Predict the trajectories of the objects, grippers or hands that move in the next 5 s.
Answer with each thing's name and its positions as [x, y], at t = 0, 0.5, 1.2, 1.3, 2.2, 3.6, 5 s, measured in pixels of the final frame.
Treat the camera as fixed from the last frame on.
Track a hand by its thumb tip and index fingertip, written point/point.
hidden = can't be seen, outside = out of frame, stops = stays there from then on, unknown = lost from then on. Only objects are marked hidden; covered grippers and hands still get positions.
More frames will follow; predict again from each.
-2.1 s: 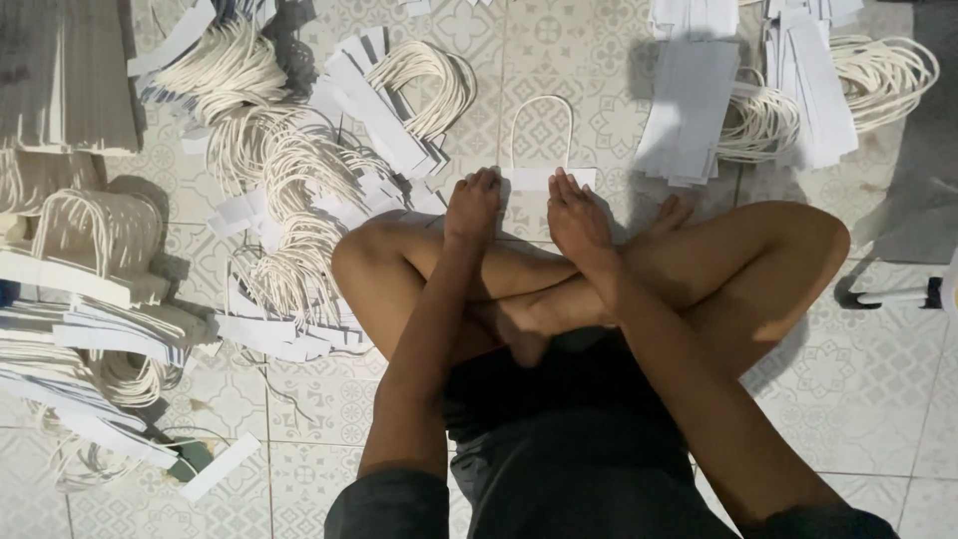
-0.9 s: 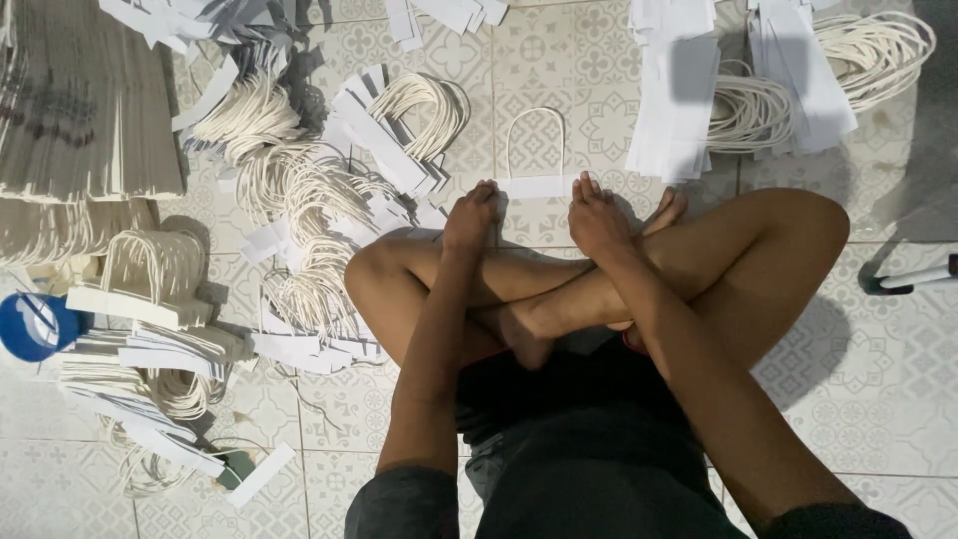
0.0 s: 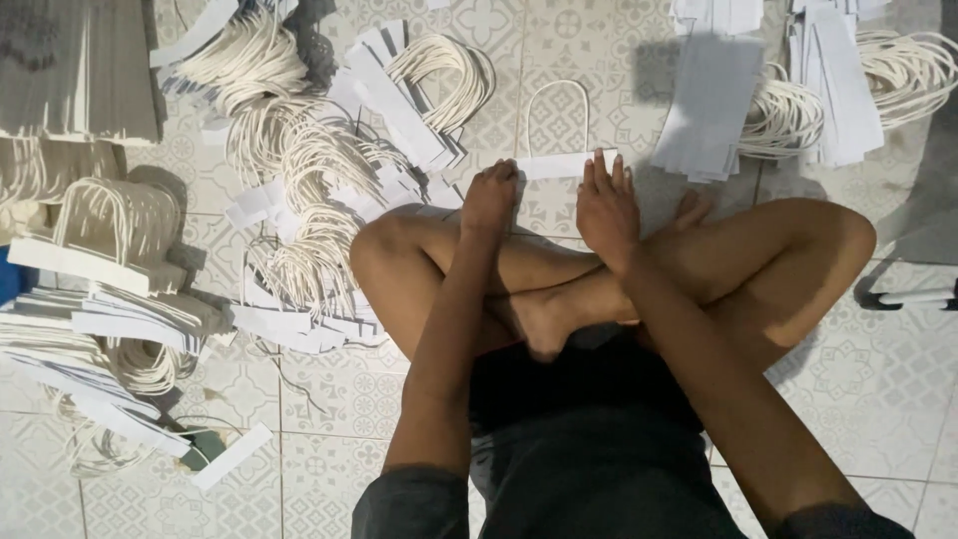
right hand: [579, 188]/[590, 161] [513, 188]/[515, 156] [520, 193]/[518, 164] [524, 194]/[521, 166] [592, 198]/[597, 172] [590, 194]/[596, 168] [523, 192]/[519, 163]

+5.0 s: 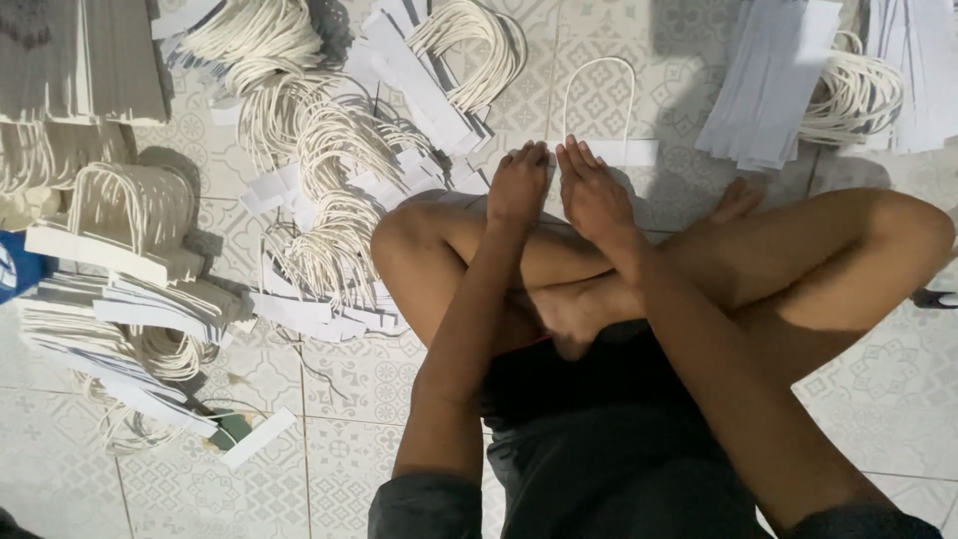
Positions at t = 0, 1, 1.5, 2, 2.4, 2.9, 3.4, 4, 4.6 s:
left hand: [537, 179]/[546, 155] [535, 179]/[542, 151] [539, 178]/[543, 150] [547, 180]/[549, 154] [589, 179]/[592, 146] [600, 186]/[610, 156] [603, 191]/[609, 154] [603, 196]/[608, 156] [603, 186]/[612, 152]
right hand: [562, 179]/[558, 146] [629, 184]/[632, 156] [632, 188]/[634, 159] [630, 187]/[632, 158] [627, 186]/[631, 157] [626, 184]/[632, 153] [627, 180]/[634, 151] [618, 168]/[626, 137] [620, 108]/[630, 76]

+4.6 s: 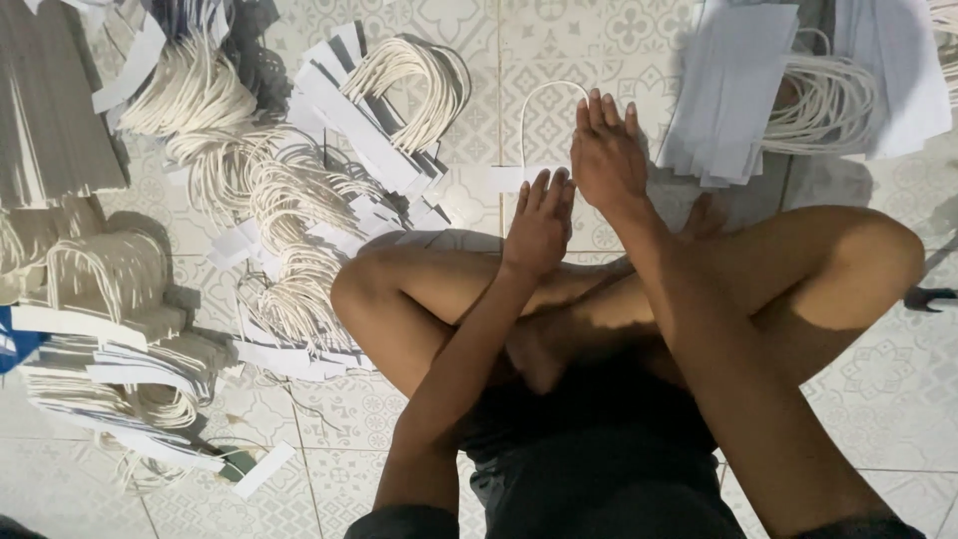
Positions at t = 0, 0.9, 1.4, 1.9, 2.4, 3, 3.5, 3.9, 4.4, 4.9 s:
right hand: [574, 136]/[582, 101] [572, 115]/[577, 79] [581, 183]/[586, 149] [589, 205]/[595, 173] [586, 204]/[591, 173] [577, 149]/[586, 115] [566, 110]/[574, 73] [566, 110]/[573, 74] [575, 149]/[581, 111] [586, 186]/[593, 151]

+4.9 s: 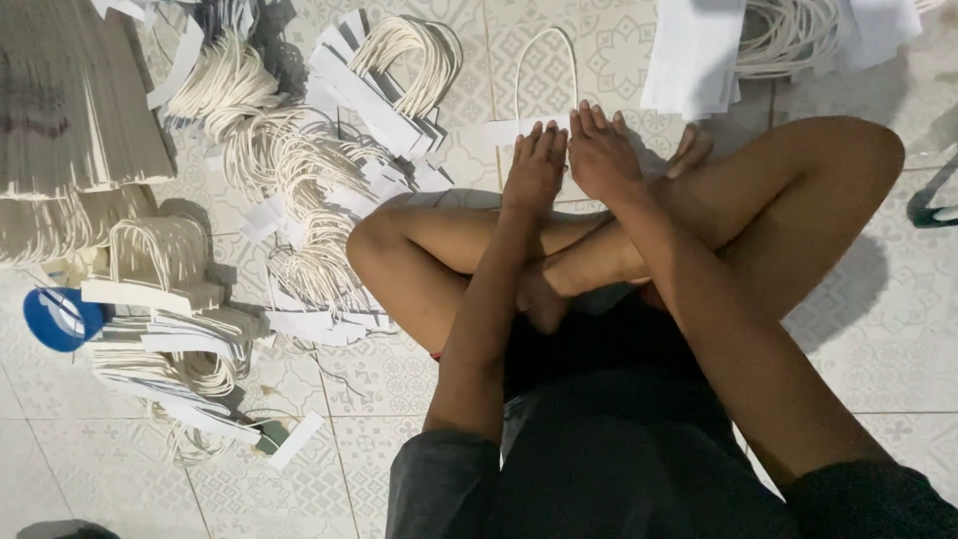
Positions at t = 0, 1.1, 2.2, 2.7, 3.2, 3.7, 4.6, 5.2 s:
white cord bag handle with paper strip: [546, 121] [546, 121] [546, 121] [546, 121] [546, 121] [546, 121] [538, 141] [536, 142]
left hand: [565, 169]/[565, 130] [561, 178]/[560, 138] [561, 182]/[559, 144] [561, 181]/[560, 142] [560, 177]/[558, 138] [544, 178]/[553, 137] [499, 166]/[499, 140] [495, 161]/[498, 136]
right hand: [568, 142]/[573, 112] [567, 133]/[571, 98] [543, 73]/[544, 39] [550, 115]/[552, 84] [566, 158]/[566, 131] stops

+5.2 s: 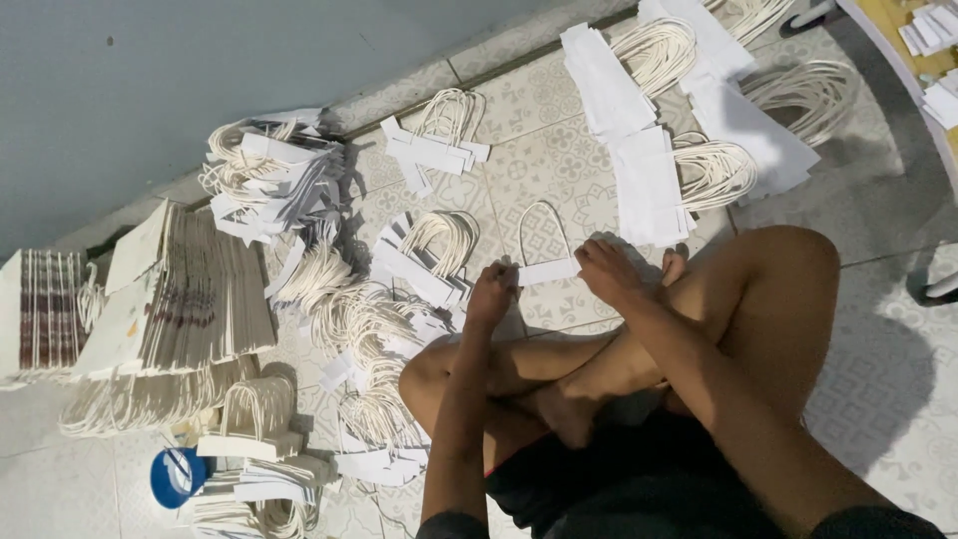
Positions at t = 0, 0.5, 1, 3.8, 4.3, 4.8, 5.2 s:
white cord bag handle with paper strip: [548, 266] [543, 240] [711, 98] hidden hidden hidden hidden
white cord bag handle with paper strip: [431, 150] [431, 150] [431, 150] [445, 141] [512, 215] [558, 250] [557, 245]
left hand: [518, 286]/[517, 267] [498, 254]/[503, 238] [654, 86]/[675, 71] unknown
right hand: [579, 273]/[579, 256] [576, 258]/[581, 239] [732, 139]/[752, 114] [462, 153]/[462, 132] [531, 222]/[527, 201] [585, 260]/[581, 240] [585, 250]/[581, 232]

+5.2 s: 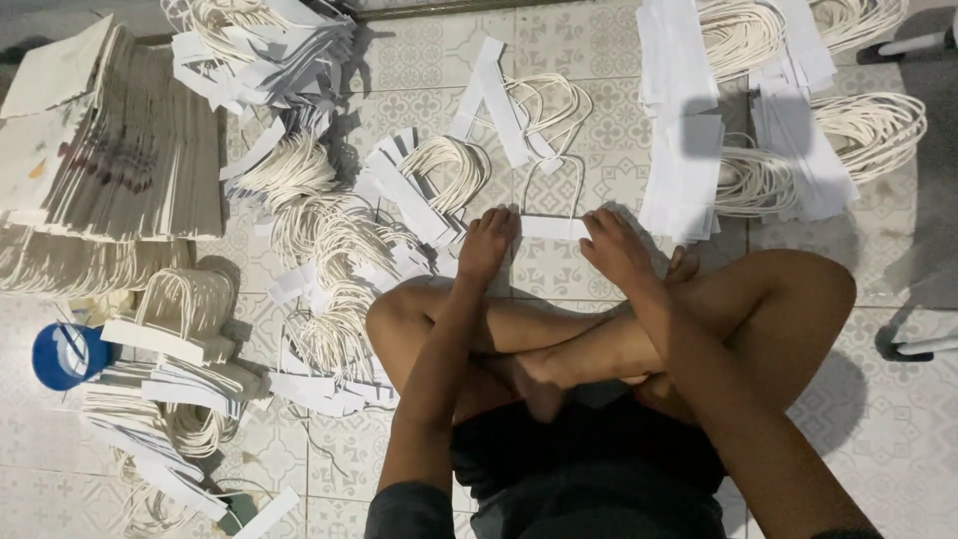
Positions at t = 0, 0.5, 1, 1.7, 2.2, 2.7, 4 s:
white cord bag handle with paper strip: [552, 223] [555, 160] [563, 121] [561, 126] [565, 133] [564, 125] [564, 122]
small tangle of cord bag handles: [509, 117] [509, 117] [509, 117] [509, 95] [510, 116] [502, 101] [511, 96]
left hand: [511, 237]/[513, 218] [511, 172]/[514, 154] [517, 136]/[521, 127] [540, 87]/[524, 65] [532, 76]/[537, 75] [531, 93]/[532, 96] [519, 147]/[520, 115]
right hand: [583, 238]/[584, 218] [588, 176]/[589, 154] [592, 135]/[595, 113] [589, 142]/[587, 119] [587, 149]/[587, 124] [587, 137]/[587, 116] [617, 132]/[617, 110]

